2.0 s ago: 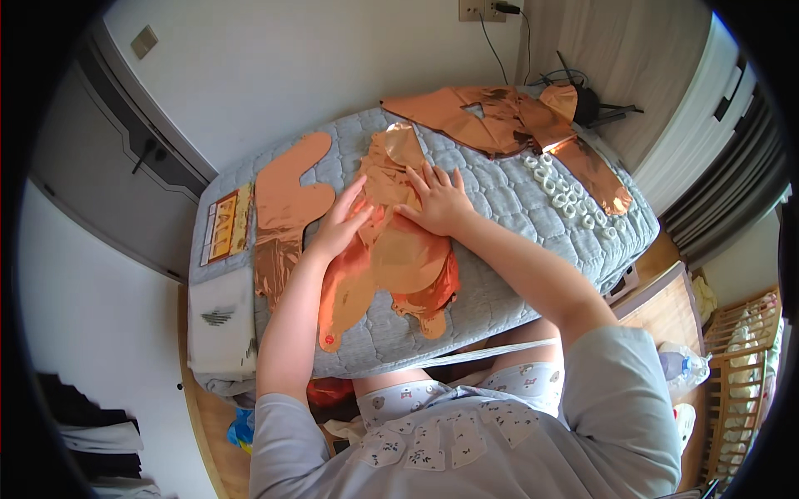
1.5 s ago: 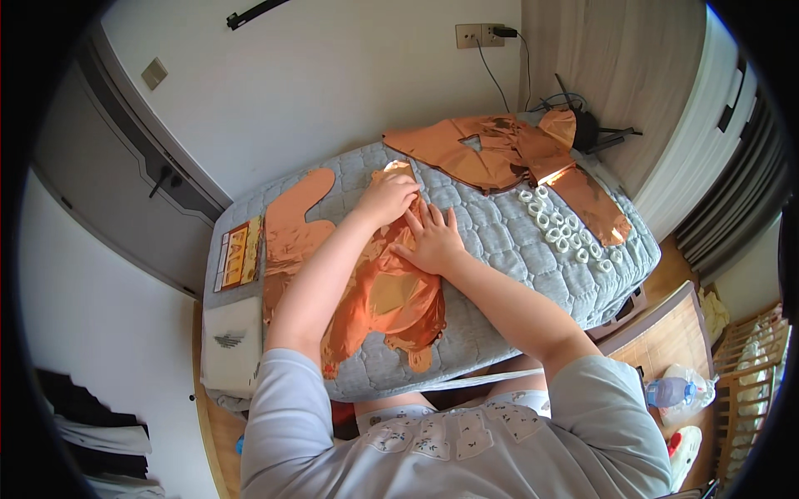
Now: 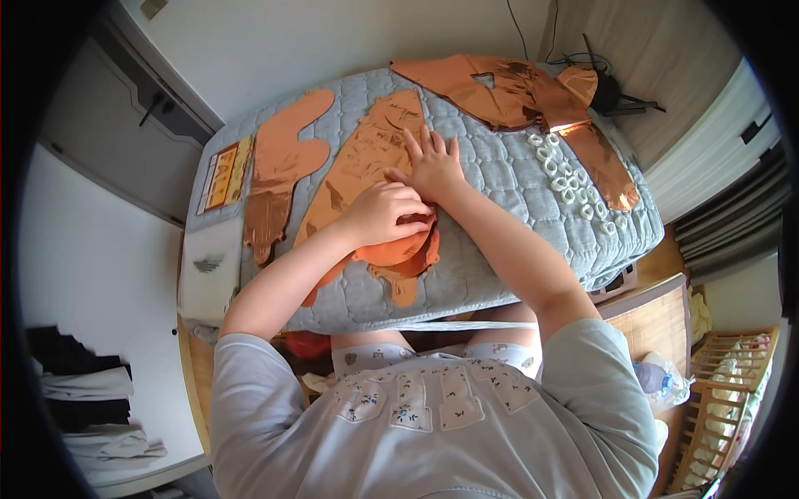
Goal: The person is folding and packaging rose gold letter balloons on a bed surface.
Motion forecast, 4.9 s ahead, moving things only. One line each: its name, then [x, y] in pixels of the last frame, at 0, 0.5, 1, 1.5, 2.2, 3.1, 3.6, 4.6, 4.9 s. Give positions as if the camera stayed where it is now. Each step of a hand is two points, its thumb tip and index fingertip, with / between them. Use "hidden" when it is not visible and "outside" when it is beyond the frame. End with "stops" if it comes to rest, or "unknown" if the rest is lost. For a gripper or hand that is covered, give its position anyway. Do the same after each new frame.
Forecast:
rose gold foil letter balloon: [381, 181] [376, 188] [377, 186] [377, 195] [380, 197] [374, 192] [380, 191] [387, 195] [393, 201]
left hand: [422, 225]/[427, 214] [432, 237]/[437, 220] [431, 238]/[441, 220] [432, 256]/[445, 225] [361, 248]/[381, 233] [419, 239]/[437, 205] [404, 245]/[404, 221] [401, 249]/[389, 166] [404, 253]/[400, 183]

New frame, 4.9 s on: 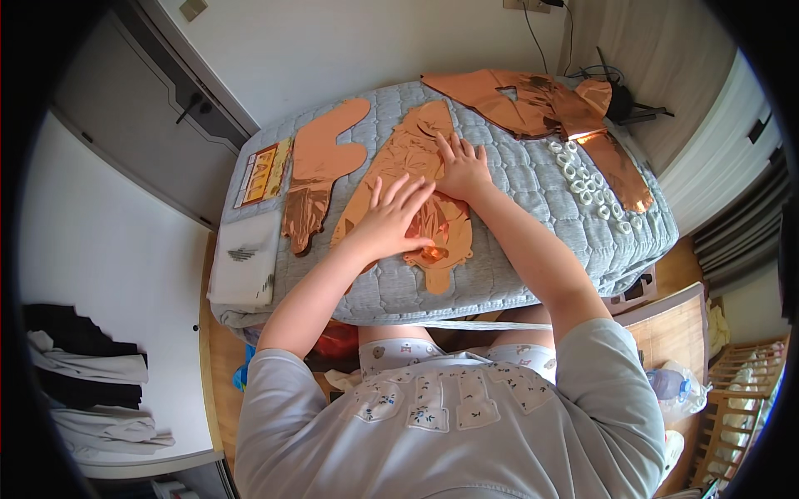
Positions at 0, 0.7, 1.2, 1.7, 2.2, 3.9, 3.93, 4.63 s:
rose gold foil letter balloon: [418, 200] [406, 203] [417, 198] [435, 195] stops
left hand: [428, 249]/[425, 183] [340, 261]/[319, 256] [369, 215]/[369, 215] [430, 196]/[432, 162] [409, 180]/[405, 155] [428, 196]/[420, 158] [427, 195]/[420, 158] [401, 167]/[400, 147]

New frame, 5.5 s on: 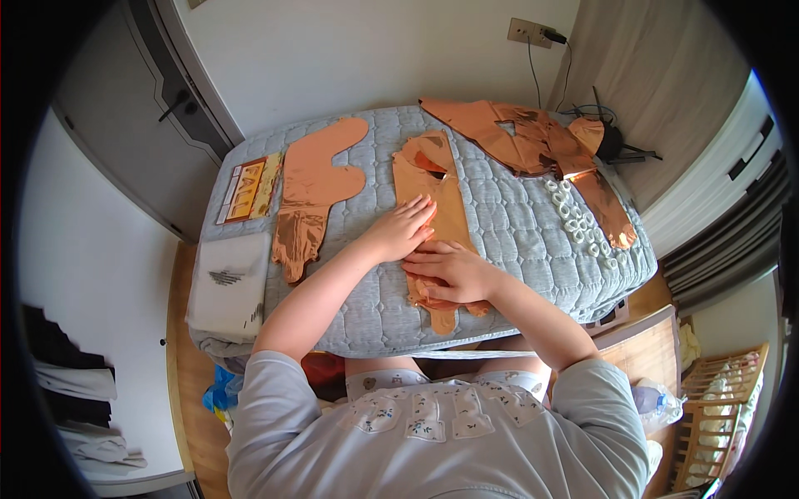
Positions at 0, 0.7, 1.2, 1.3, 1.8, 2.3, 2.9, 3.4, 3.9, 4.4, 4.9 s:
left hand: [427, 230]/[431, 203] [437, 238]/[435, 206] [442, 243]/[439, 209] [442, 246]/[438, 209] [445, 259]/[440, 207] [434, 249]/[441, 206] [443, 241]/[440, 206] [441, 243]/[440, 205] unknown
right hand: [423, 297]/[407, 268] [461, 209]/[455, 194] [466, 211]/[463, 190] [477, 225]/[474, 206] [480, 261]/[480, 238] [455, 290]/[432, 273] [459, 283]/[443, 272] [459, 270]/[453, 258] [451, 279]/[449, 240] [455, 293]/[448, 225] [461, 308]/[444, 228]

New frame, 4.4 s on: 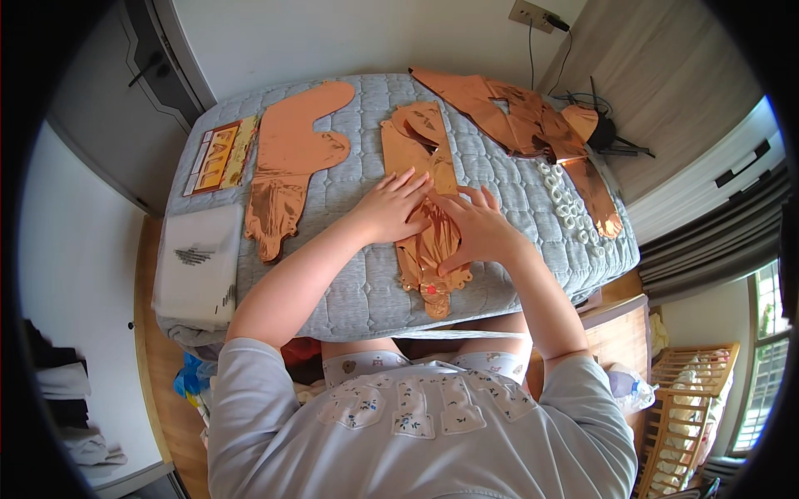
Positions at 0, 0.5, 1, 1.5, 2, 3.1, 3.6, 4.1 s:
rose gold foil letter balloon: [427, 203] [427, 204] [427, 205] [421, 240] [419, 248] [424, 254] stops
right hand: [443, 272]/[438, 200] [449, 288]/[433, 203] [472, 225]/[458, 207] [469, 285]/[446, 261] [460, 302]/[443, 270] [451, 303]/[439, 282] [457, 308]/[441, 288] [457, 306]/[440, 285]

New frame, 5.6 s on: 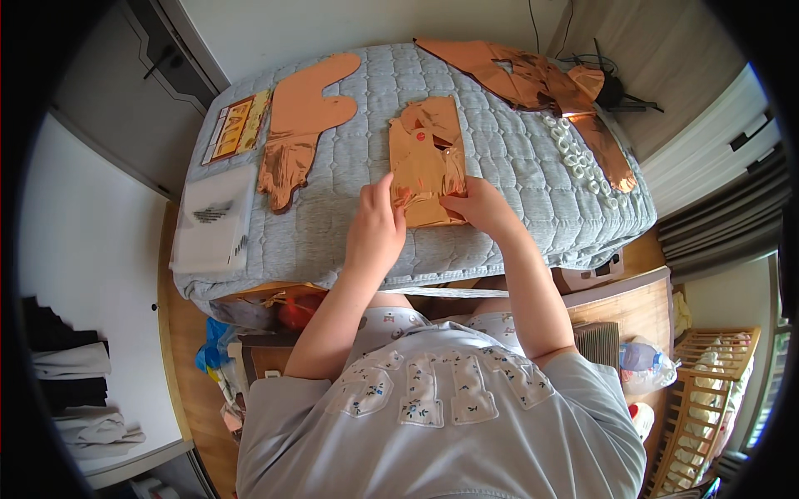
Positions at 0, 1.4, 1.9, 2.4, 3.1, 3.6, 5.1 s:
rose gold foil letter balloon: [427, 165] [428, 165] [429, 165] [427, 164] [427, 166] [427, 166] [429, 196]
left hand: [397, 208]/[389, 180] [431, 262]/[439, 227] [430, 263]/[441, 226] [428, 263]/[440, 227] [400, 265]/[401, 230] [396, 266]/[390, 232] [397, 268]/[410, 207]
right hand: [442, 201]/[447, 200] [470, 222]/[473, 214] [472, 246]/[465, 225] [468, 249]/[462, 226] [469, 249]/[466, 229] [476, 246]/[472, 230] [463, 253]/[461, 196]

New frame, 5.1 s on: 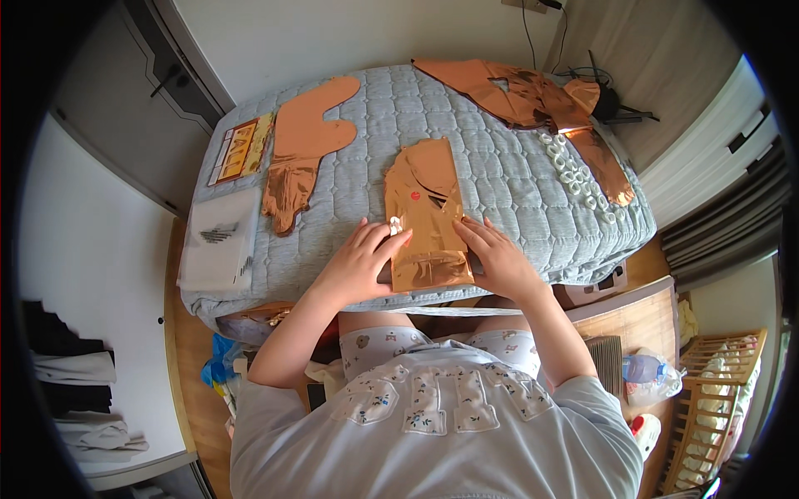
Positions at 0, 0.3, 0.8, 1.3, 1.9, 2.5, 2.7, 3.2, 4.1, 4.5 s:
rose gold foil letter balloon: [427, 218] [426, 222] [425, 221] [425, 218] [423, 194] [422, 189] [424, 188] [424, 189] [433, 190] hidden
left hand: [397, 289]/[409, 230] [391, 277]/[409, 236] [390, 272]/[407, 236] [391, 255]/[408, 226] [397, 237]/[403, 219] [400, 219]/[377, 173] [398, 218]/[378, 173] [398, 207]/[384, 165] [432, 218]/[436, 175] unknown
right hand: [462, 273]/[458, 218] [469, 262]/[454, 232] [462, 259]/[446, 225] [456, 242]/[444, 218] [449, 234]/[444, 222] [440, 199]/[460, 169] [440, 197]/[461, 163] [440, 197]/[459, 164] [463, 218]/[470, 194] [466, 210]/[468, 184]

